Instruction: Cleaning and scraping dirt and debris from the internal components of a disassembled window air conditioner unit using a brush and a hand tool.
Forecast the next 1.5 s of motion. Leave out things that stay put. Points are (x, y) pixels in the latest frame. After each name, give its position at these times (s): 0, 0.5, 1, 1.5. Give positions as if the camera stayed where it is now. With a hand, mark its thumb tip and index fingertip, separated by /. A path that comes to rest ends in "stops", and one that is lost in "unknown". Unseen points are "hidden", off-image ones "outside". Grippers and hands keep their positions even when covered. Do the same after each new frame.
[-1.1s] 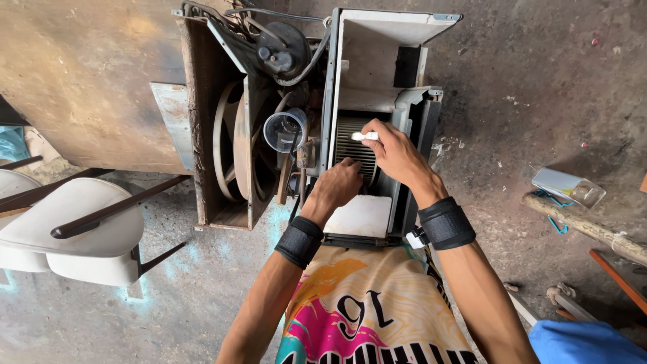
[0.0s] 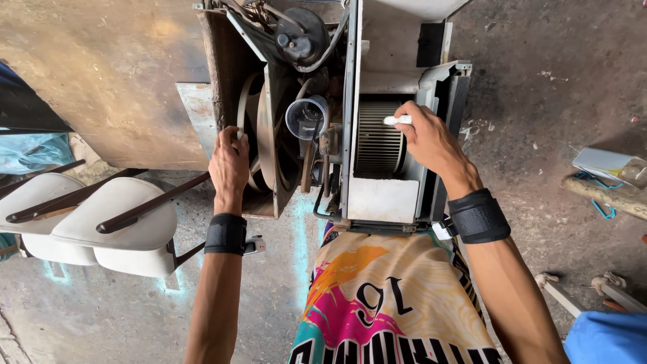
left hand: (243, 135)/(235, 132) (247, 135)/(239, 140) (247, 135)/(239, 136) (249, 137)/(243, 142)

